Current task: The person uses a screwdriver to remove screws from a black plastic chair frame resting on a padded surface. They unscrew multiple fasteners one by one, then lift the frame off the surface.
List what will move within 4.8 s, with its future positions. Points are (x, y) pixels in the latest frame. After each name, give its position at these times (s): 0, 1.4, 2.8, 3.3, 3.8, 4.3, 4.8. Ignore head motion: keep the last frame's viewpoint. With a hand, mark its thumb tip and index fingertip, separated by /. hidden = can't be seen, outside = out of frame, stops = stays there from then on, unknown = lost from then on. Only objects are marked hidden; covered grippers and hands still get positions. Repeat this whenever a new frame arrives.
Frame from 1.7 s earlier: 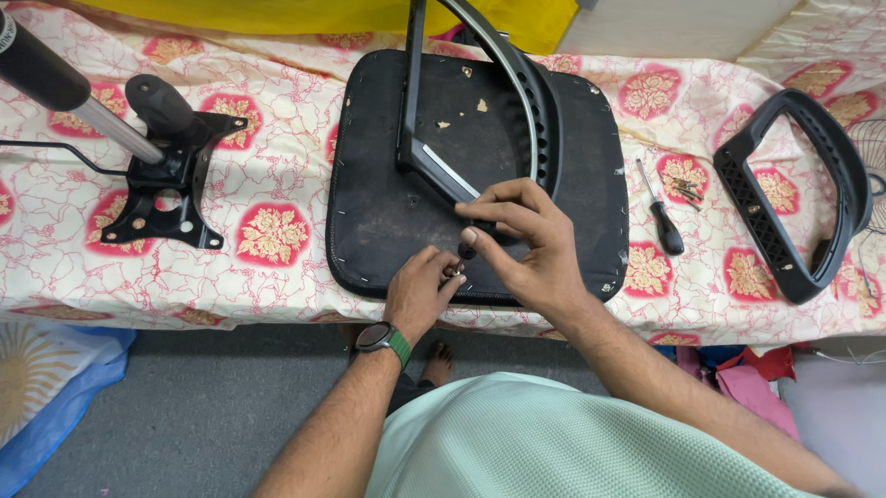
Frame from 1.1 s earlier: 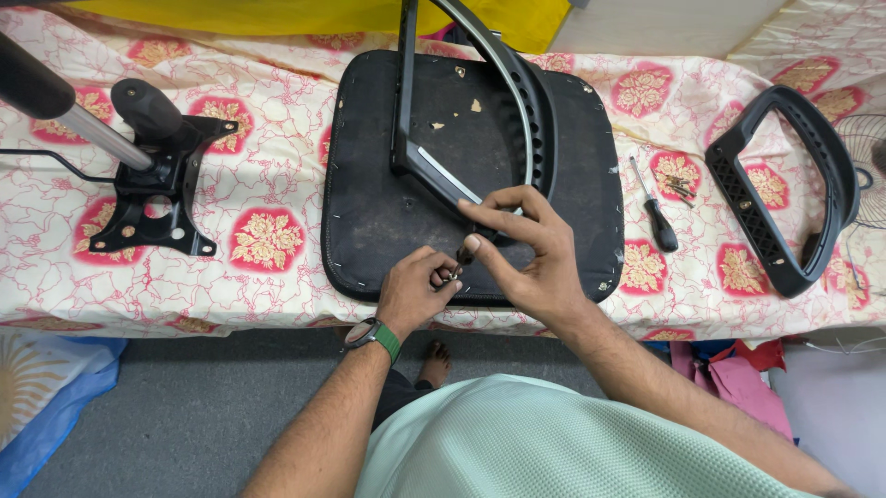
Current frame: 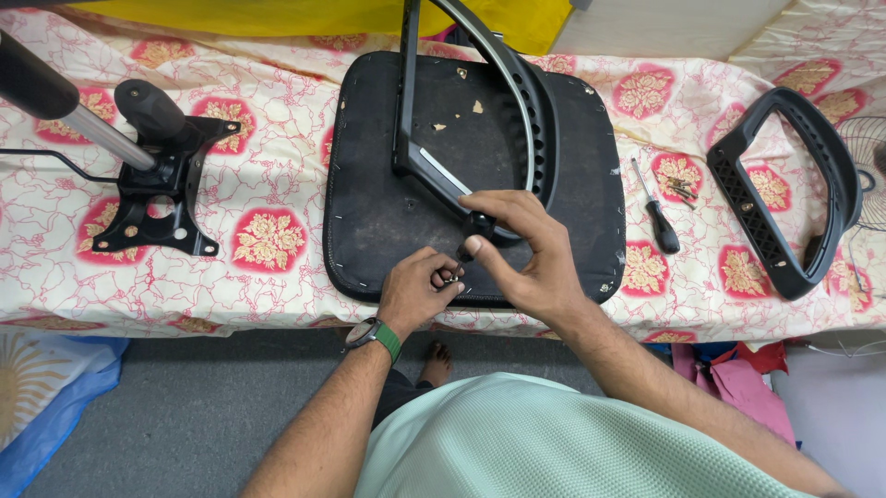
large black-handled screwdriver: (472, 238) (475, 235) (479, 238) (492, 229) (512, 218) (527, 217) (534, 208)
small metal screw: (454, 278) (451, 277) (454, 276) (448, 260) (439, 252) (432, 249) (387, 220)
left hand: (461, 289)/(457, 276) (461, 288)/(456, 273) (462, 286)/(456, 273) (452, 263)/(452, 256) (445, 260)/(446, 248) (438, 252)/(438, 245) (396, 217)/(389, 210)
right hand: (470, 243)/(465, 203) (478, 235)/(466, 199) (474, 239)/(469, 198) (487, 226)/(498, 181) (539, 192)/(559, 160) (575, 183)/(580, 175) (591, 178)/(595, 170)

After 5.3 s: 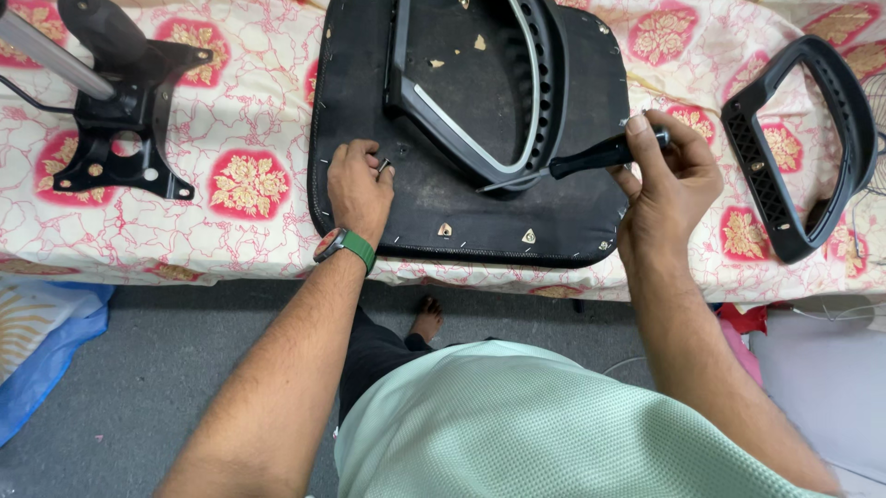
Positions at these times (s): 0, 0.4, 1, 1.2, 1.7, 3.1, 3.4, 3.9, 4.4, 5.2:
large black-handled screwdriver: (573, 165) (574, 177) (593, 210) (589, 211) (584, 212) (579, 219) (577, 224) (581, 222) (578, 222) (568, 225)
left hand: (388, 171)/(376, 147) (411, 194)/(397, 159) (510, 241)/(514, 223) (526, 246)/(530, 231) (531, 244)/(530, 236) (532, 245)/(532, 238) (531, 246)/(532, 239) (533, 247)/(535, 239) (530, 248)/(531, 240) (524, 251)/(537, 241)
right hand: (638, 125)/(648, 116) (604, 151)/(635, 125) (610, 192)/(637, 162) (608, 197)/(634, 167) (599, 202)/(624, 171) (589, 221)/(605, 184) (580, 218)/(596, 182) (591, 204)/(590, 186) (576, 214)/(586, 203) (577, 237)/(578, 214)

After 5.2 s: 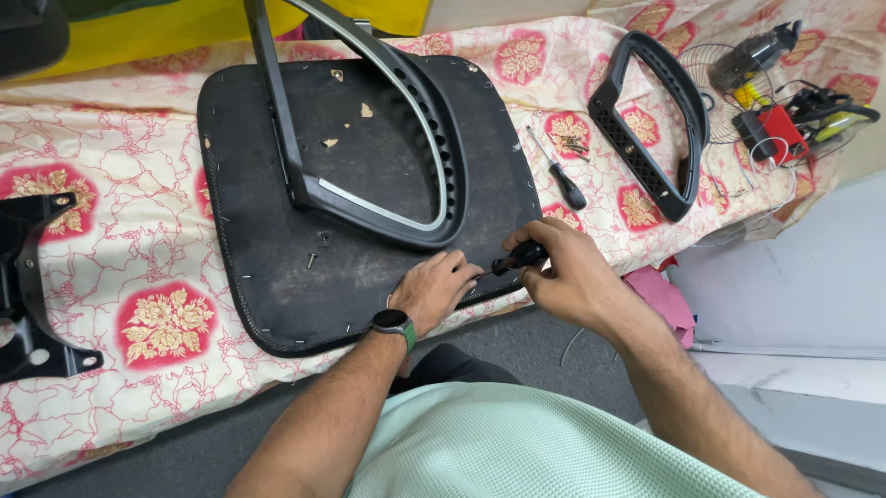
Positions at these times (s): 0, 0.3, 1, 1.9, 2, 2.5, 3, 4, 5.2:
large black-handled screwdriver: (509, 261) (504, 270) (496, 249) (511, 257) (509, 259) (500, 262) (503, 243) (498, 250) (494, 245)
right hand: (522, 271)/(514, 249) (498, 260)/(503, 256) (487, 236)/(477, 235) (516, 262)/(503, 228) (516, 272)/(495, 227) (494, 221)/(500, 219) (495, 247)/(500, 206) (490, 235)/(496, 210) (496, 237)/(487, 204)

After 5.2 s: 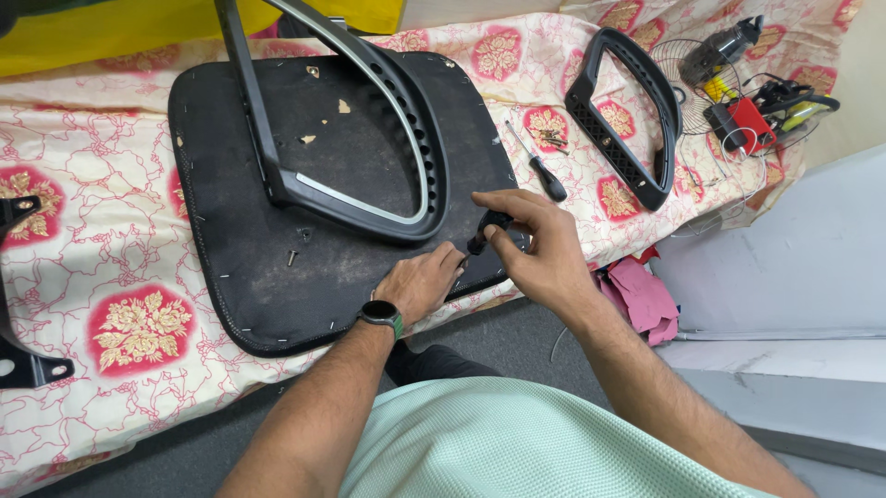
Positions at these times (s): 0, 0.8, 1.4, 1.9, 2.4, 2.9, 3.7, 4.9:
large black-handled screwdriver: (482, 237) (485, 238) (485, 239) (489, 241) (495, 249) (494, 245) (493, 246) (492, 260)
right hand: (484, 229)/(474, 196) (494, 239)/(497, 200) (493, 239)/(495, 202) (501, 234)/(500, 198) (492, 225)/(487, 206) (501, 253)/(483, 201) (500, 253)/(495, 220) (498, 234)/(489, 223)

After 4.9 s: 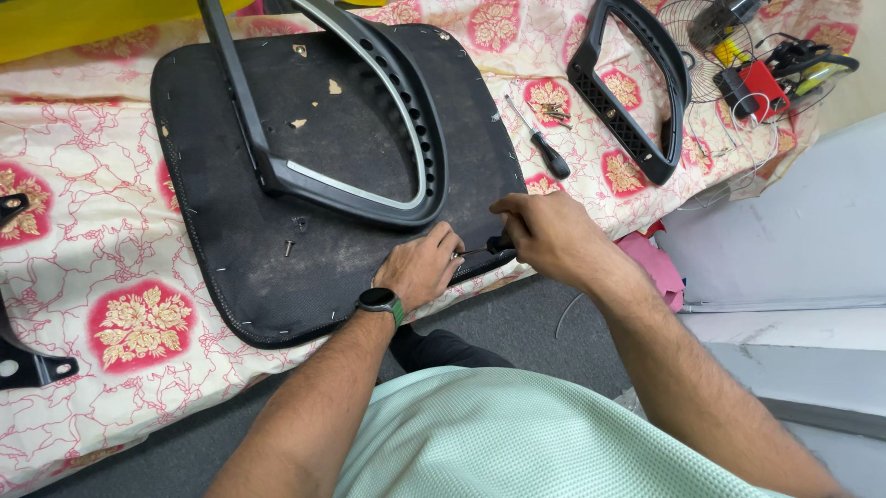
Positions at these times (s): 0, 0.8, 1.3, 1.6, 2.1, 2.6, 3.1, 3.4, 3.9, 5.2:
large black-handled screwdriver: (498, 245) (497, 234) (489, 226) (488, 224) (486, 219) (497, 226) (494, 233) (491, 226) (497, 227) (516, 239)
right hand: (505, 218)/(495, 207) (480, 210)/(484, 205) (479, 194)/(494, 192) (494, 207)/(496, 180) (495, 199)/(499, 172) (508, 203)/(512, 173) (495, 210)/(508, 182) (510, 207)/(523, 175) (513, 210)/(528, 172) (495, 229)/(503, 226)

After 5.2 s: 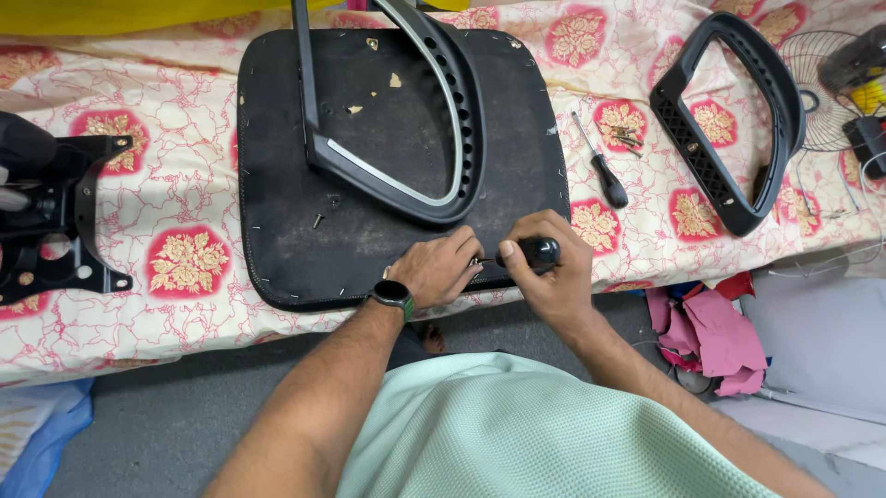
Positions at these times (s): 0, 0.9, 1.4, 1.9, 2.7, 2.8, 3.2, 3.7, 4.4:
large black-handled screwdriver: (523, 256) (516, 238) (510, 235) (516, 234) (516, 228) (512, 228) (514, 232) stops
right hand: (503, 241)/(511, 240) (483, 224)/(504, 218) (483, 229)/(502, 219) (486, 226)/(503, 216) stops

